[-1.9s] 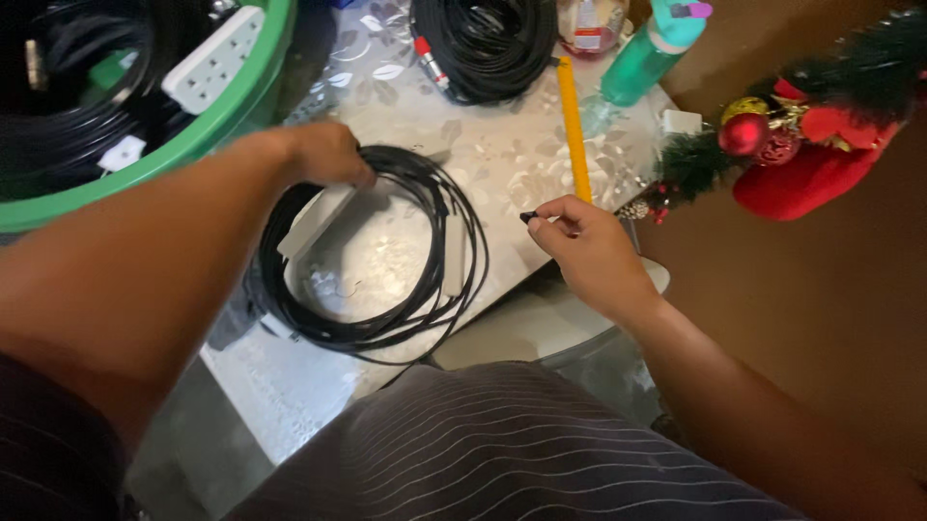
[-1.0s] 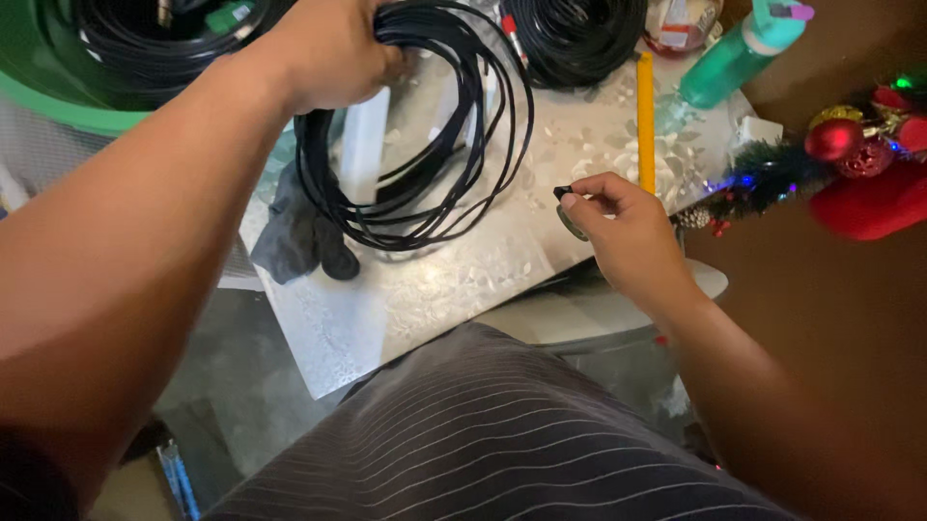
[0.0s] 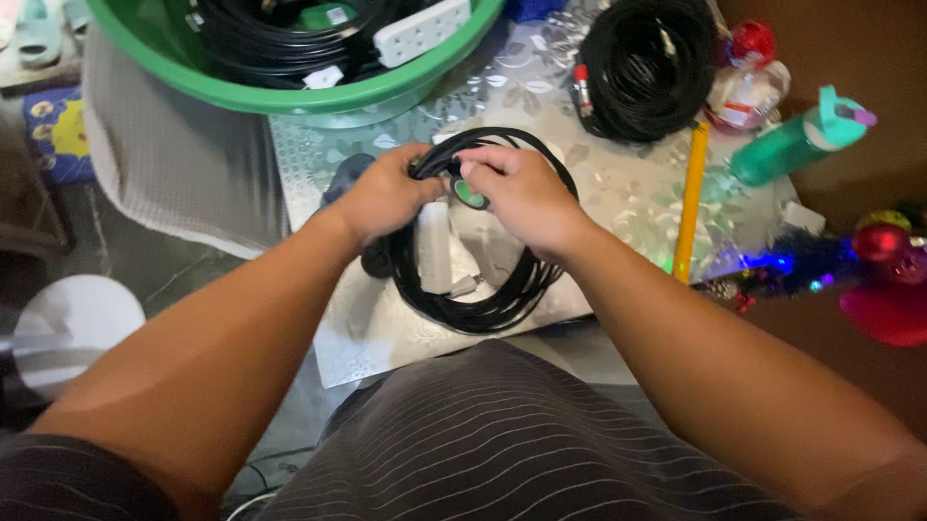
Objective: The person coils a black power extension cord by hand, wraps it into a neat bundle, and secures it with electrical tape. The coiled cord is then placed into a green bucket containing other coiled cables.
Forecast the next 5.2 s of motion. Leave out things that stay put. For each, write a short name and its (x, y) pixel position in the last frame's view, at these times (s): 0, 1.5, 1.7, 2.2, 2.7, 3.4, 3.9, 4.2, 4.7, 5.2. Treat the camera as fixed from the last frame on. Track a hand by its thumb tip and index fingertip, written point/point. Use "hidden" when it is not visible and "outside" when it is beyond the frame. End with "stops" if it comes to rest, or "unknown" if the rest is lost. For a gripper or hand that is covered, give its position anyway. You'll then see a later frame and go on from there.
black extension cord coil with white sockets: (478, 234) (469, 240) (471, 240) (473, 238) (473, 236) (483, 244) (472, 252) stops
roll of black electrical tape: (469, 192) (464, 205) (462, 205) (455, 207) (455, 199) hidden hidden hidden (414, 154) (419, 157)
left hand: (448, 189)/(446, 164) (433, 173)/(447, 170) (438, 180)/(448, 170) (450, 199)/(433, 150) (440, 187)/(439, 159) (455, 212)/(455, 172) (452, 210)/(438, 166) (451, 215)/(446, 175) (444, 193)/(413, 181) (433, 194)/(427, 186)
right hand: (465, 170)/(455, 162) (453, 180)/(449, 175) (453, 183)/(452, 176) (455, 201)/(450, 193) (455, 200)/(449, 197) (462, 197)/(451, 182) (415, 150)/(425, 126) (427, 168)/(428, 152) (409, 146)/(416, 137) (410, 158)/(412, 133)

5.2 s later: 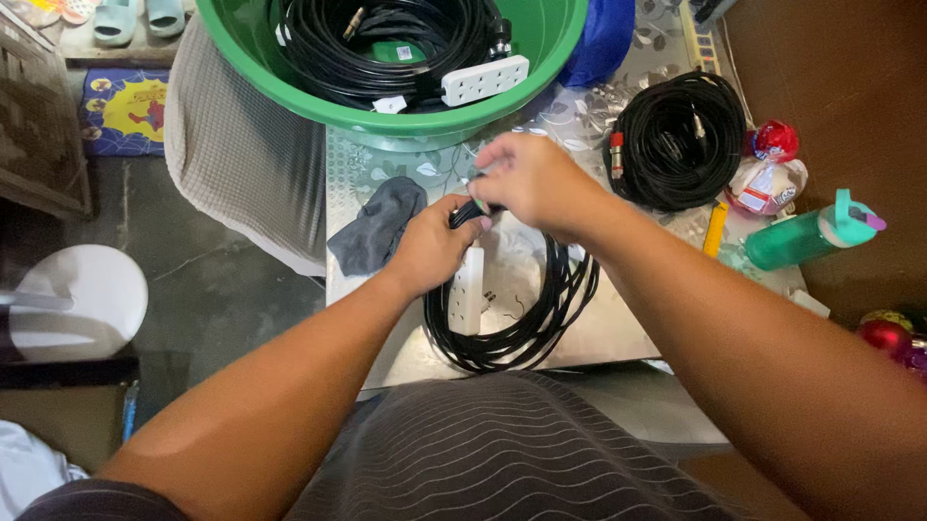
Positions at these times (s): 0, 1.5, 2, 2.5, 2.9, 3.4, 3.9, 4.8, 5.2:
black extension cord coil with white sockets: (508, 287) (520, 279) (523, 292) (515, 272) (524, 285) (523, 274) (592, 254) (565, 214) (501, 203)
roll of black electrical tape: (481, 192) (479, 192) (492, 184) (513, 232) (524, 239) (537, 247) (682, 310) (629, 277) (611, 265)
left hand: (484, 227)/(476, 219) (491, 196)/(500, 217) (521, 236)/(509, 204) (499, 226)/(509, 217) (507, 247)/(492, 243) (498, 224)/(480, 208) (607, 198)/(612, 176) (594, 208)/(642, 183) (433, 64)/(432, 30)
right hand: (474, 192)/(478, 170) (498, 243)/(494, 250) (492, 187)/(494, 156) (523, 240)/(519, 225) (510, 258)/(511, 269) (518, 247)/(523, 251) (668, 294)/(679, 297) (600, 237)/(647, 144) (533, 142)/(542, 136)

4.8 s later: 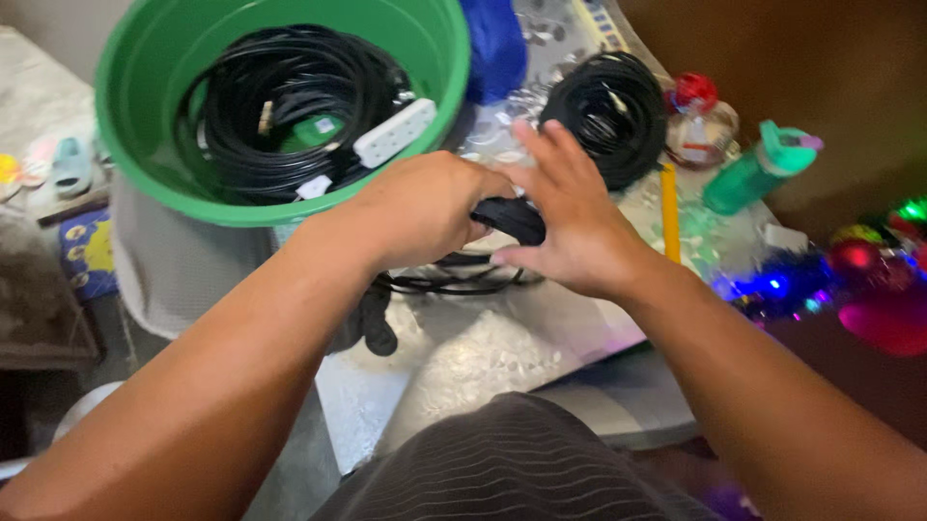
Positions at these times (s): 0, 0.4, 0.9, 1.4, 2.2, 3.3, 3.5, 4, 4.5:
black extension cord coil with white sockets: (463, 249) (391, 264) (216, 137) (211, 83) (278, 98) (249, 166) (249, 166) hidden hidden
roll of black electrical tape: (577, 271) (559, 265) (559, 265) (559, 265) (559, 265) (559, 265) (559, 265) hidden hidden
left hand: (477, 238)/(511, 202) (266, 181)/(265, 149) (233, 256)/(287, 258) outside/(53, 79) (297, 114)/(254, 54) outside outside outside outside
right hand: (499, 259)/(498, 170) (385, 209)/(399, 198) outside outside (386, 113)/(396, 108) (404, 389)/(386, 371) outside/(301, 507) outside outside

